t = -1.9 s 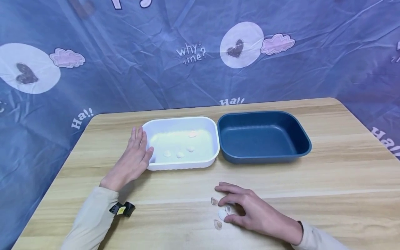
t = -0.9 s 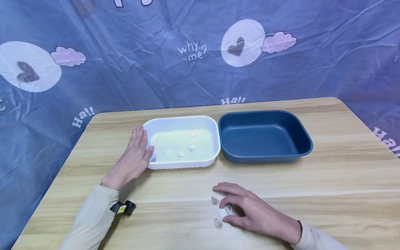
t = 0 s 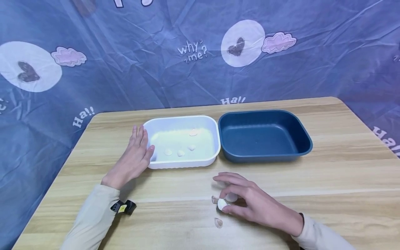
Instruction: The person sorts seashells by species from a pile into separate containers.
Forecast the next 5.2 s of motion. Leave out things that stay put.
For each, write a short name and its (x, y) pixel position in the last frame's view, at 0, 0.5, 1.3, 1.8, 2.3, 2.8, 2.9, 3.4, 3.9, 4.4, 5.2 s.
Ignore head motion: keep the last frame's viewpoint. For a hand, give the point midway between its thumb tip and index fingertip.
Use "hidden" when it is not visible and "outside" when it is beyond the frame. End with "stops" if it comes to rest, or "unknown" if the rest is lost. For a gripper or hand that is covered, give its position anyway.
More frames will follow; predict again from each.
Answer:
small white clam shell: (222, 204) (218, 186) (211, 181) (211, 181) (210, 181) (210, 182) (210, 180) (202, 167) (190, 156) (183, 148) (176, 143)
right hand: (225, 210) (222, 190) (214, 184) (215, 185) (214, 185) (214, 185) (213, 184) (205, 170) (193, 158) (185, 150) (179, 145)

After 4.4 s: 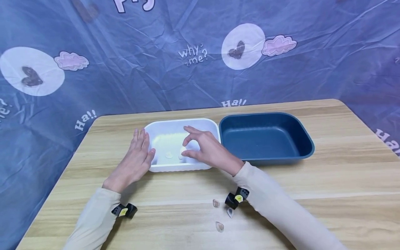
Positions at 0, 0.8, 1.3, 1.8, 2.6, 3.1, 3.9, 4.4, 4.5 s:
small white clam shell: (183, 150) (177, 146) (175, 144) (173, 144) (176, 148) stops
right hand: (186, 152) (180, 148) (177, 146) (175, 146) (204, 164) (233, 196) (240, 204) (236, 205) (237, 207)

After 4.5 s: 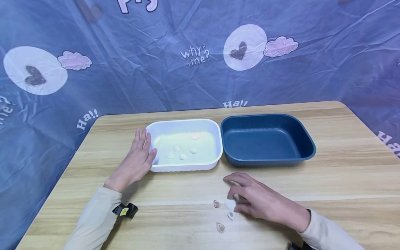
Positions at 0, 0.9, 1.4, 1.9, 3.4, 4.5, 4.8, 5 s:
larger white clam shell: (231, 204) (232, 206) (233, 207) (232, 204) (231, 205) (210, 166) (208, 161) (207, 157)
right hand: (238, 208) (235, 210) (237, 211) (236, 209) (235, 211) (214, 168) (213, 164) (211, 160)

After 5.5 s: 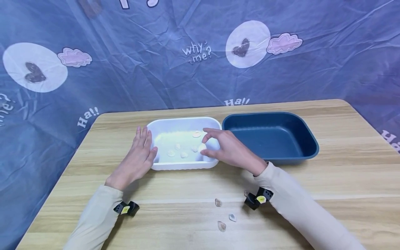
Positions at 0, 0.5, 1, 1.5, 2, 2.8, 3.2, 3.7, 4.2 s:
larger white clam shell: (202, 149) (196, 141) (192, 141) (188, 141) stops
right hand: (206, 150) (198, 142) (193, 142) (190, 140) (199, 138) (234, 155) (247, 167) (254, 189) (253, 199)

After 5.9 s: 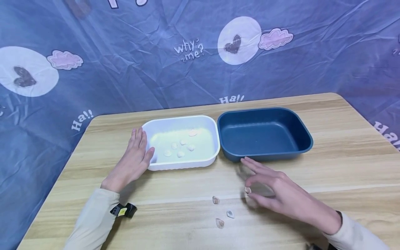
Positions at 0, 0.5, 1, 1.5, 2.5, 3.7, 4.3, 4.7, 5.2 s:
small brown conch shell: (248, 190) (259, 169) (256, 144) (249, 136) (245, 137) stops
right hand: (253, 195) (265, 175) (262, 147) (254, 138) (253, 133) (233, 209) (234, 218) stops

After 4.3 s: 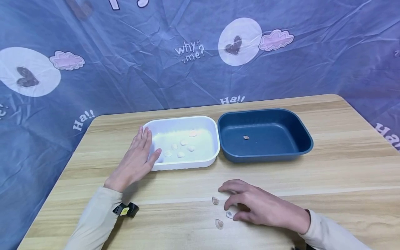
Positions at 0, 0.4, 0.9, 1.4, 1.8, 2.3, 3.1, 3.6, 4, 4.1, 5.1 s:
small gray-white conch shell: (230, 215) (229, 215) (229, 214) (232, 217) (236, 207) (257, 171) (258, 133) (258, 136) (258, 139) stops
right hand: (234, 218) (234, 218) (233, 218) (235, 220) (238, 212) (260, 174) (263, 133) (263, 136) (266, 135) (267, 137) (240, 178)

